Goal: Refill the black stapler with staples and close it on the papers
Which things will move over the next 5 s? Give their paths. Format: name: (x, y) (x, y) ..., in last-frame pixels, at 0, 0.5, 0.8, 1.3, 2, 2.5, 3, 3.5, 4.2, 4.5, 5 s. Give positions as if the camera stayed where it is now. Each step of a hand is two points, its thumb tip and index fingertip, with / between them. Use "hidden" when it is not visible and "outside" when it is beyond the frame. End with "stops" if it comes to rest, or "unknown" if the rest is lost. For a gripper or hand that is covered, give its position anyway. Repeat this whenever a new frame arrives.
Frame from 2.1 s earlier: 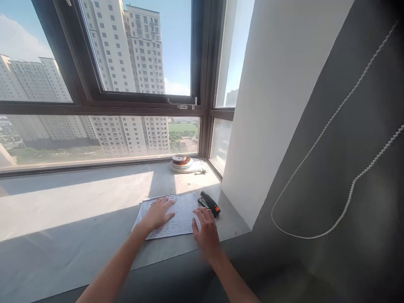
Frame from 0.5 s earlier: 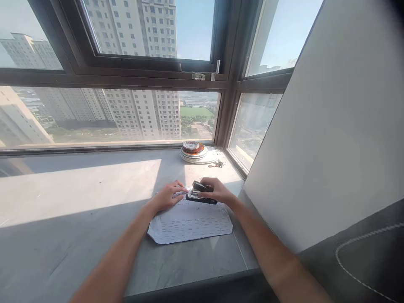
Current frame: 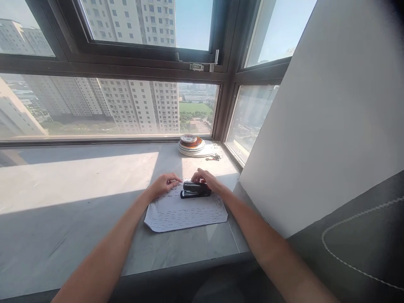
black stapler with orange button: (196, 189) (195, 189) (194, 189) (193, 186) (187, 174) (189, 168) (186, 190) (187, 195) (187, 195) (187, 195) (187, 200)
left hand: (179, 181)/(183, 182) (169, 169)/(179, 174) (170, 169)/(178, 176) (168, 168)/(176, 173) (174, 173)/(175, 170) (166, 168)/(165, 163) (153, 172)/(154, 170) (147, 169)/(147, 169) (176, 179)/(178, 182) stops
right hand: (198, 167)/(194, 184) (198, 167)/(193, 182) (197, 168)/(194, 183) (195, 193)/(192, 187) (189, 177)/(180, 178) (194, 172)/(188, 167) (184, 195)/(189, 192) (197, 169)/(194, 169) (201, 170)/(196, 173) (191, 182)/(186, 181) (188, 197)/(184, 194)

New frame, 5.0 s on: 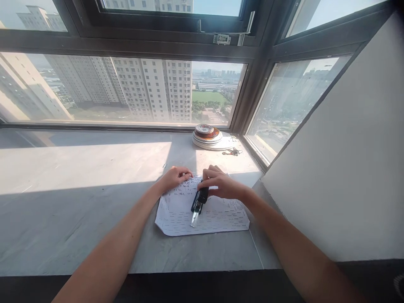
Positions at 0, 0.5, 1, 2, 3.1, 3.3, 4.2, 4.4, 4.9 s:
black stapler with orange button: (201, 198) (200, 188) (199, 184) (196, 175) stops
left hand: (191, 176)/(193, 178) (189, 172)/(195, 170) stops
right hand: (203, 195)/(198, 191) (203, 174)/(202, 172) (197, 191)/(205, 188) (224, 163)/(215, 160) (210, 177)/(207, 168) (210, 178)/(207, 168) (223, 157)/(219, 168) (220, 162)/(218, 172) (213, 165)/(209, 167)

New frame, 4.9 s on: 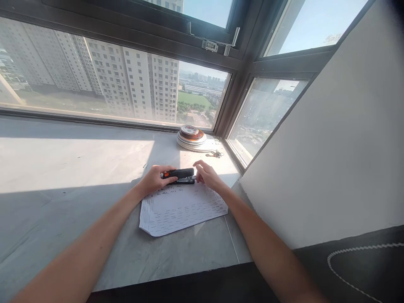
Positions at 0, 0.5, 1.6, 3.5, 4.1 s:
black stapler with orange button: (179, 176) (178, 175) (180, 166) (206, 173) (219, 170)
stack of handwritten papers: (182, 206) (182, 206) (182, 206) (181, 208) (178, 197)
left hand: (178, 177)/(178, 172) (178, 178)/(179, 172) (181, 174)/(179, 162) (180, 180)/(180, 178) (171, 169)/(173, 172)
right hand: (197, 166)/(192, 168) (195, 167)/(190, 164) (182, 169)/(178, 166) (204, 180)/(196, 170) (223, 177)/(217, 175)

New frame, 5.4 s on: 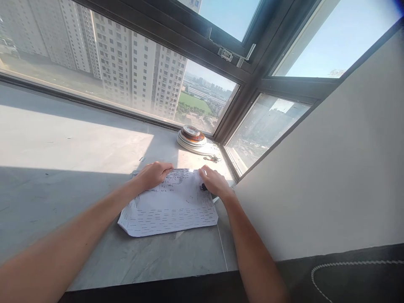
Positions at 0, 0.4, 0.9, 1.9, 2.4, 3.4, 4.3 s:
black stapler with orange button: (207, 186) (210, 186) (211, 186) (179, 198) (187, 192) (181, 190) (181, 189)
stack of handwritten papers: (171, 203) (170, 204) (171, 204) (179, 211) stops
left hand: (172, 170)/(175, 174) (173, 171)/(174, 175) (172, 170)/(175, 175) (171, 178)/(177, 180) (174, 177)/(178, 179) (172, 164)/(175, 168) (170, 159)/(173, 165)
right hand: (200, 170)/(201, 175) (199, 169)/(202, 179) (205, 168)/(207, 177) (173, 180)/(182, 196) (186, 194)/(186, 188) (189, 171)/(186, 182) (181, 197)/(176, 185)

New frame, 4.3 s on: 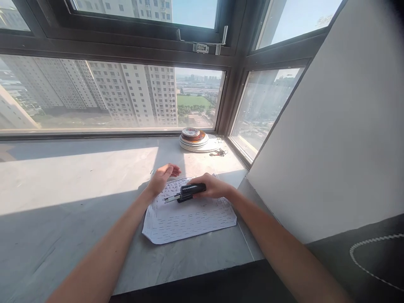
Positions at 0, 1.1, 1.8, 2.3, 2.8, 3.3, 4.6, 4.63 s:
black stapler with orange button: (192, 191) (190, 170) (194, 169) (186, 193) (180, 201) stops
small strip of staples: hidden hidden (173, 170) (174, 170) (181, 174) (183, 180) (208, 169) (209, 169)
left hand: (174, 166)/(179, 171) (176, 167)/(177, 167) (174, 166)/(176, 167) (179, 172)/(181, 166) (183, 180)/(182, 173) (185, 187)/(185, 178) (153, 166)/(156, 165) (152, 167)/(156, 164)
right hand: (193, 198)/(186, 189) (192, 174)/(182, 173) (196, 172)/(189, 167) (184, 200)/(181, 189) (182, 198)/(178, 188) (182, 186)/(180, 182) (207, 167)/(208, 169) (206, 166)/(208, 168)

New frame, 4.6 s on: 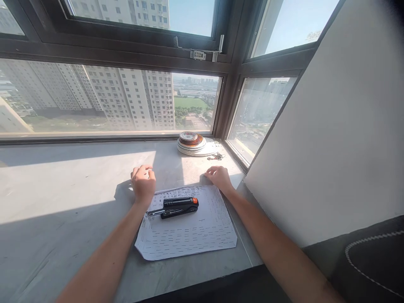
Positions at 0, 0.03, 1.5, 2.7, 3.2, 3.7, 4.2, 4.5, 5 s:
black stapler with orange button: (180, 207) (180, 207) (184, 192) (192, 180) stops
left hand: (151, 172)/(154, 170) (150, 173)/(153, 170) (153, 171)/(157, 173) (180, 182)/(180, 179) (181, 185)/(181, 183) (180, 181)/(183, 179) (180, 182)/(183, 181) (180, 183)/(181, 183) (180, 182)/(178, 183)
right hand: (205, 172)/(206, 173) (204, 171)/(206, 172) (185, 199)/(185, 193) (193, 184)/(194, 182) (193, 185)/(193, 181) (195, 179)/(197, 177) (194, 181)/(196, 178) stops

